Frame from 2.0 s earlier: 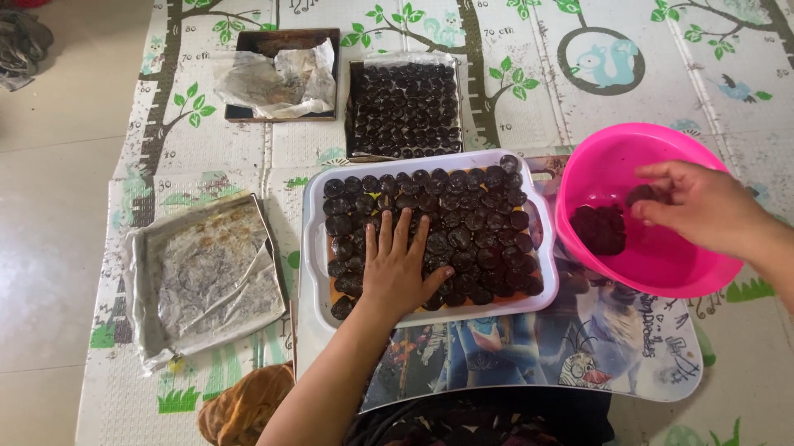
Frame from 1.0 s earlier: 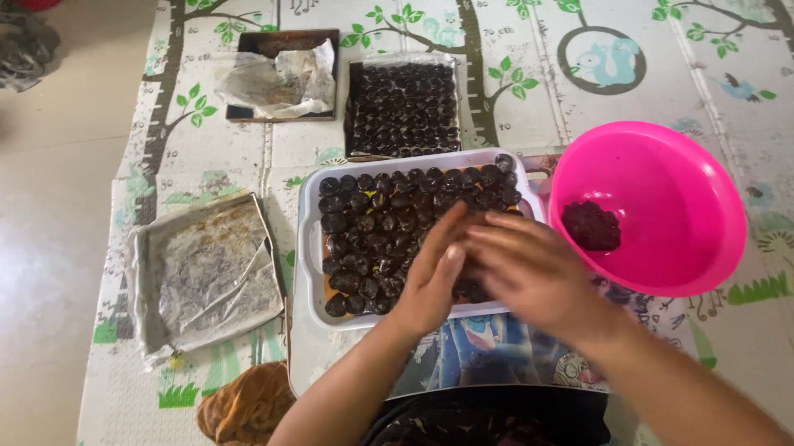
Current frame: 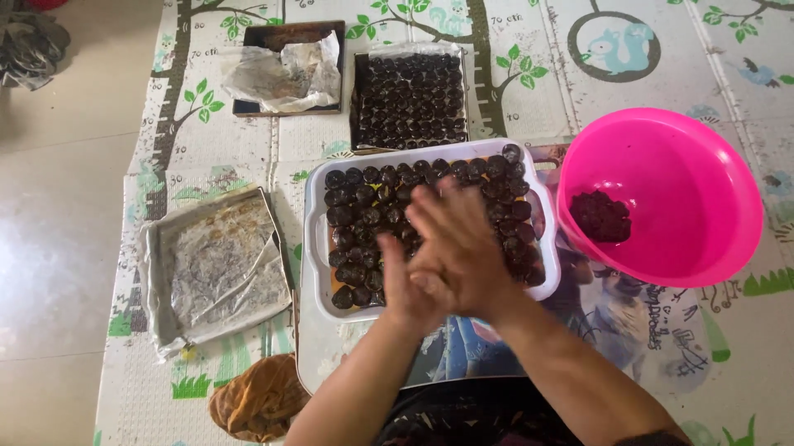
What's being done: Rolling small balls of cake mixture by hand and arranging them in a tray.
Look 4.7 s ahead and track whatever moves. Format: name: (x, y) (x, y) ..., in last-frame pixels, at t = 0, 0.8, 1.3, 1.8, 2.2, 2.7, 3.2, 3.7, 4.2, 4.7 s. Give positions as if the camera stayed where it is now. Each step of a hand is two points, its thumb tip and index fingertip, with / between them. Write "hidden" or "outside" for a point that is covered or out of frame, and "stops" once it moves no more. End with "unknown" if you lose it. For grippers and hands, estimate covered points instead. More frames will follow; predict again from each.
small ball of dark cake mixture: hidden hidden hidden hidden hidden hidden hidden hidden (430, 227) (425, 243)
left hand: (374, 229)/(459, 206) (284, 194)/(370, 137) (351, 184)/(438, 154) (338, 195)/(425, 157) (335, 211)/(435, 181) (325, 188)/(422, 162) (379, 192)/(456, 187) (342, 192)/(426, 163) (339, 198)/(420, 170) (350, 208)/(425, 181)
right hand: (415, 286)/(410, 212) (355, 350)/(358, 250) (384, 368)/(382, 242) (386, 335)/(385, 210) (389, 310)/(395, 191) (371, 343)/(365, 205) (397, 230)/(411, 144) (388, 315)/(364, 200) (498, 247)/(438, 158) (429, 253)/(420, 227)

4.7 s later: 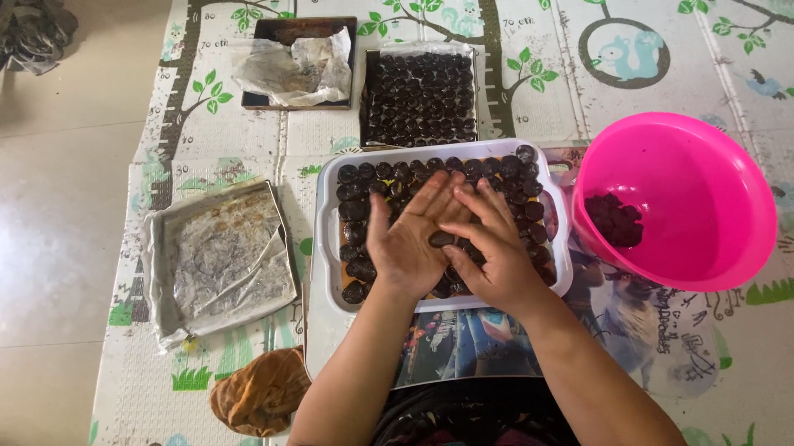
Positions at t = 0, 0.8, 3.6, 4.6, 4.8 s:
small ball of dark cake mixture: (442, 239) hidden hidden (461, 254) (462, 252)
left hand: (368, 202)/(443, 177) (354, 199)/(458, 176) (351, 200)/(430, 150) (351, 214)/(429, 178) (350, 204)/(432, 170)
right hand: (446, 249)/(439, 223) (407, 287)/(425, 180) (409, 282)/(422, 169) (417, 291)/(436, 178) (411, 323)/(409, 206)

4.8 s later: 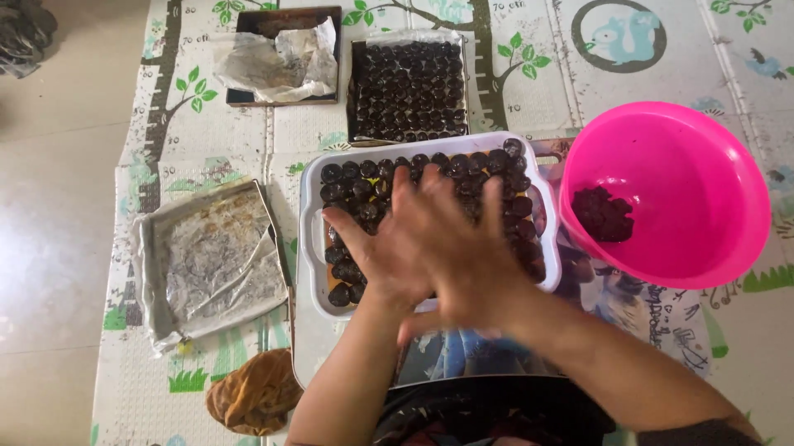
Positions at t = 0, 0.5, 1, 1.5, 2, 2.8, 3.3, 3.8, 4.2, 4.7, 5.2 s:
small ball of dark cake mixture: (446, 257) (448, 249) (451, 241) (439, 206) (429, 178) (430, 179) (414, 173) (419, 176) (433, 178) (420, 171) (425, 175)
left hand: (328, 211)/(409, 176) (359, 205)/(425, 174) (350, 213)/(417, 182) (448, 183)/(465, 176) (424, 169)/(429, 151) (428, 177)/(428, 166) (411, 171)/(412, 160) (422, 179)/(424, 163) (423, 181)/(429, 164) (420, 174)/(425, 158) (420, 174)/(427, 160)
right hand: (394, 334)/(388, 213) (410, 307)/(406, 193) (430, 307)/(440, 178) (445, 225)/(450, 108) (415, 193)/(417, 164) (424, 189)/(426, 160) (453, 184)/(453, 184) (674, 178)/(703, 172) (450, 208)/(451, 190) (421, 197)/(430, 156) (432, 191)/(433, 171)

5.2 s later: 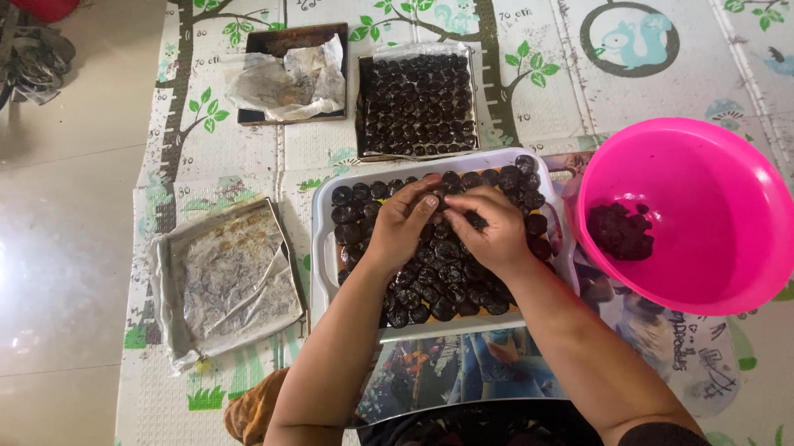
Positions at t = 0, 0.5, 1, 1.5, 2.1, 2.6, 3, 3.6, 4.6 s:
small ball of dark cake mixture: (439, 197) (447, 204) (450, 209) (450, 204) (444, 203) (447, 214) (425, 194) (447, 206) (450, 217)
left hand: (434, 196)/(440, 181) (441, 208)/(443, 195) (444, 203)/(446, 199) (442, 209)/(440, 195) (445, 212)/(441, 194) (442, 210)/(441, 199) (420, 196)/(430, 185) (442, 212)/(445, 193) (445, 212)/(444, 201)
right hand: (447, 212)/(447, 194) (449, 214)/(452, 187) (449, 222)/(450, 193) (463, 202)/(452, 192) (459, 209)/(456, 200) (445, 223)/(445, 203) (560, 219)/(569, 218) (501, 254)/(513, 212) (457, 223)/(466, 213)

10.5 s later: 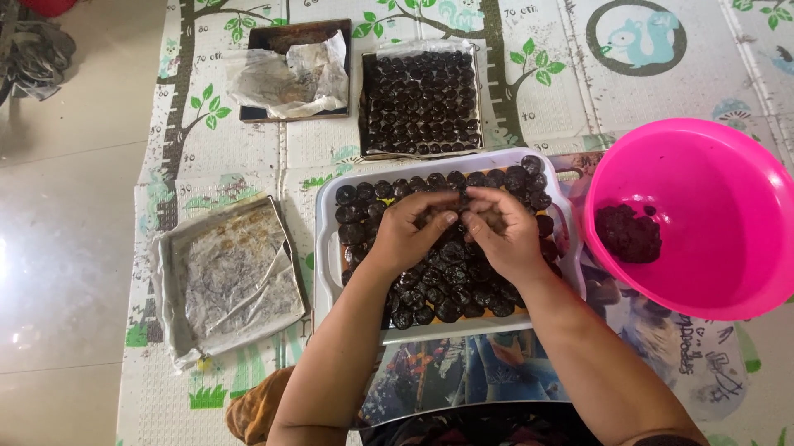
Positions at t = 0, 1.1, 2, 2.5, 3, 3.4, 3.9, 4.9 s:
small ball of dark cake mixture: (462, 204) (462, 259) (433, 232) (437, 235) (407, 227) (405, 259) (383, 260) (391, 286)
orange-brown cloth: (268, 408) (268, 408) (268, 408) (268, 408) (268, 408) (268, 408) (272, 409) outside
left hand: (453, 212)/(452, 191) (203, 384)/(207, 315) (328, 398)/(282, 383) (264, 406)/(228, 373) (289, 429)/(254, 367) (268, 413)/(242, 364) (325, 403)/(282, 386) (304, 442)/(309, 439)
right hand: (470, 213)/(472, 198) (459, 265)/(451, 252) (425, 237)/(431, 216) (430, 245)/(428, 213) (410, 239)/(406, 221) (403, 267)/(396, 254) (379, 270)/(377, 259) outside

